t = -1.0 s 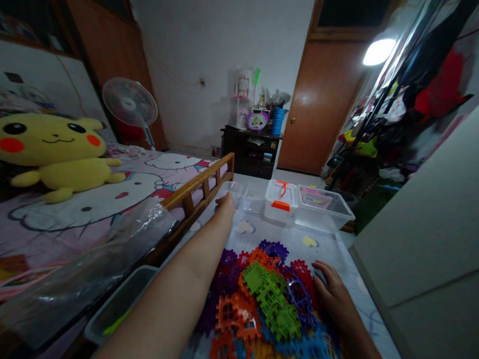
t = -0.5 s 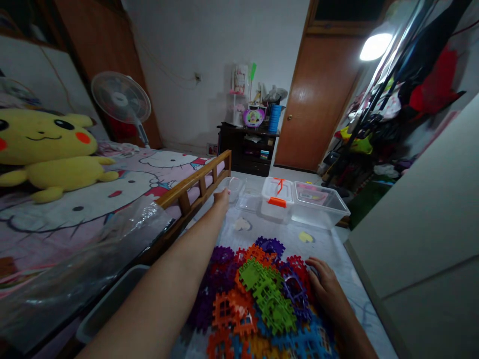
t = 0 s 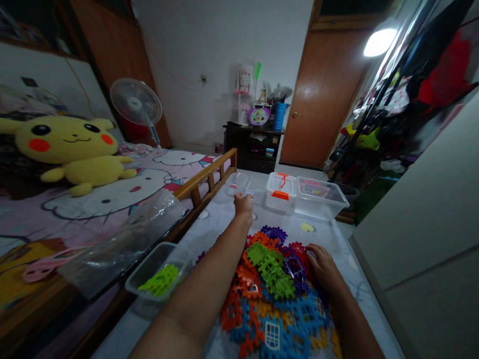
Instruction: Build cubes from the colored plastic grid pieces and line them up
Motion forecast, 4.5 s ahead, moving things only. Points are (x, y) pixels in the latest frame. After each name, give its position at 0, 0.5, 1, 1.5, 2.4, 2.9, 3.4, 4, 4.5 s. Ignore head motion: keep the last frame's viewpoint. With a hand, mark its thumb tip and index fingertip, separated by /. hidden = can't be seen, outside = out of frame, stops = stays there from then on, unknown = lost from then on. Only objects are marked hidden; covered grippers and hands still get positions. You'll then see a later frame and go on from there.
clear plastic tub: (159, 274) (159, 274) (151, 271) (174, 257) (304, 251) (296, 255) (300, 257) (341, 245) (300, 247)
bunch of lime green grid pieces: (159, 280) (159, 280) (150, 285) (171, 270) (296, 255) (288, 261) (274, 264) (277, 270) (259, 268)
left hand: (251, 196)/(244, 190) (216, 257)/(222, 250) (190, 257)/(200, 249) (214, 261)/(229, 253) (273, 268)/(276, 254) (276, 302)/(273, 276) (267, 292)/(264, 260) (280, 298)/(280, 271) (281, 249)/(284, 243)
right hand: (308, 254)/(303, 250) (309, 254)/(302, 250) (308, 253)/(302, 250) (308, 249)/(308, 236) (312, 257)/(306, 232) (309, 260)/(301, 236) (311, 254)/(309, 234) (359, 246)/(335, 235) (335, 242)/(305, 235)

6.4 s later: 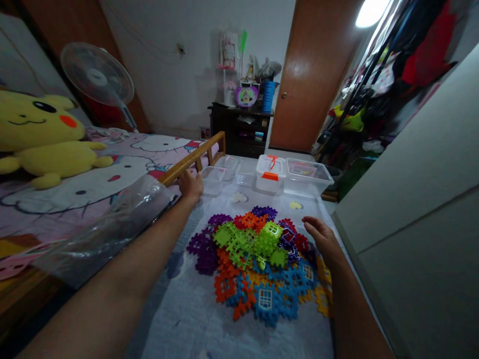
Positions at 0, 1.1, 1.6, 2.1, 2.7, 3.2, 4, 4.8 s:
bunch of lime green grid pieces: (250, 242) (264, 239) (254, 248) (252, 247) (251, 241) (247, 238) (242, 238) hidden
pile of multicolored plastic grid pieces: (259, 263) (259, 270) (258, 270) (258, 269) (257, 269) (254, 264) (250, 264) (251, 273)
left hand: (198, 174)/(193, 172) (252, 251)/(261, 217) (233, 252)/(224, 223) (248, 271)/(230, 226) (250, 252)/(239, 221) (224, 234)/(209, 215) (232, 252)/(218, 222) (220, 238)/(212, 222)
right hand: (304, 223)/(304, 220) (275, 247)/(272, 222) (290, 232)/(293, 226) (266, 243)/(271, 222) (270, 242)/(266, 226) (278, 219)/(279, 215) (255, 228)/(253, 224) (281, 254)/(271, 237)

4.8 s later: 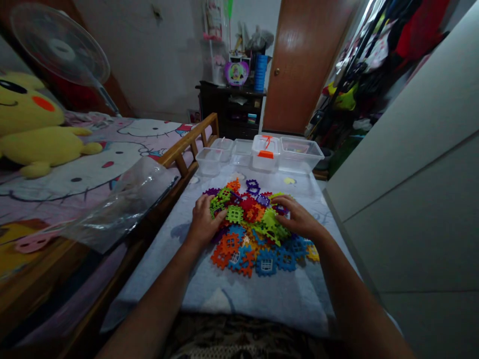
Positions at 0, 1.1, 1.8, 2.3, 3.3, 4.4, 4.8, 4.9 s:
pile of multicolored plastic grid pieces: (254, 228) (254, 222) (255, 225) (249, 222) (253, 219) (255, 222) (252, 223) (251, 223)
left hand: (224, 209)/(215, 196) (249, 252)/(247, 225) (232, 228)/(230, 217) (236, 250)/(221, 217) (244, 244)/(241, 206) (232, 221)/(237, 203) (217, 208)/(225, 194) (214, 211)/(227, 196)
right hand: (278, 217)/(269, 204) (272, 236)/(267, 212) (243, 208)/(236, 200) (260, 235)/(269, 201) (257, 227)/(253, 201) (277, 199)/(278, 191) (252, 193)/(260, 182) (252, 196)/(258, 186)

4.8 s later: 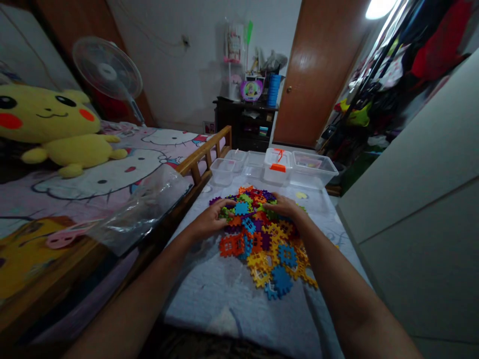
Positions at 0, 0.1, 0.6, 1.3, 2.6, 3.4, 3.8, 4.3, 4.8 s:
pile of multicolored plastic grid pieces: (262, 237) (262, 237) (263, 238) (263, 238) (265, 242) (264, 243) (262, 246) (266, 250) (262, 249)
left hand: (229, 219)/(238, 206) (226, 221)/(239, 208) (235, 210)/(246, 203) (240, 228)/(230, 204) (235, 220)/(231, 206) (236, 208)/(235, 204) (244, 196)/(241, 201) (252, 201)/(252, 194) (253, 216)/(259, 206)
right hand: (263, 205)/(271, 195) (262, 208)/(269, 198) (263, 218)/(254, 207) (247, 207)/(253, 198) (292, 222)/(290, 219) (286, 212)/(287, 204) (275, 227)/(270, 216) (321, 240)/(328, 231) (297, 235)/(302, 219)

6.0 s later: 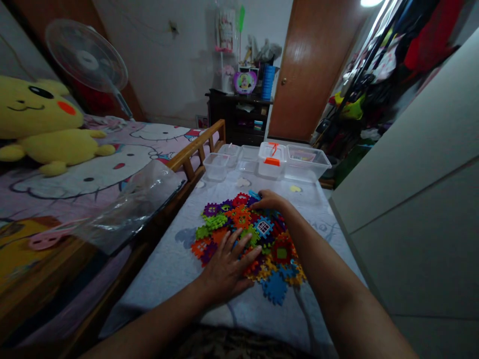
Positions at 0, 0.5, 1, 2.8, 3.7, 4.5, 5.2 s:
pile of multicolored plastic grid pieces: (247, 239) (252, 241) (251, 242) (258, 244) (250, 241) (248, 236) (254, 236)
left hand: (250, 280)/(261, 250) (250, 272)/(258, 250) (247, 265)/(253, 255) (264, 211)/(263, 204) (278, 315)/(293, 274) (287, 288)/(296, 258) (233, 239)/(237, 225)
right hand: (249, 210)/(257, 204) (255, 215)/(248, 214) (287, 244)/(273, 241) (301, 218)/(300, 220) (313, 238)/(311, 228) (293, 226)/(291, 212) (246, 229)/(238, 222)

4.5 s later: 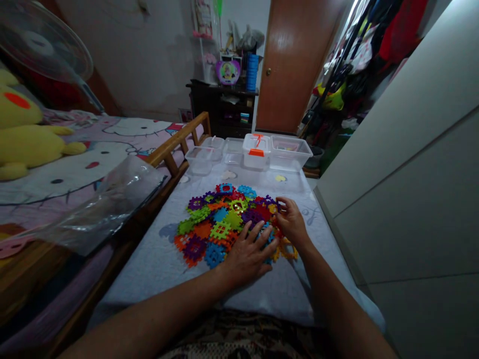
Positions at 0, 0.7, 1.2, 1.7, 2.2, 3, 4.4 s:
left hand: (271, 269)/(279, 241) (217, 228)/(220, 215) (211, 242)/(203, 218) (212, 224)/(209, 208) (229, 184)/(225, 181) (220, 201)/(219, 197) (238, 188)/(239, 187)
right hand: (276, 213)/(275, 200) (230, 219)/(221, 213) (269, 210)/(272, 200) (275, 206)/(274, 201) (269, 207)/(266, 205) (269, 208)/(266, 199) (280, 203)/(278, 201)

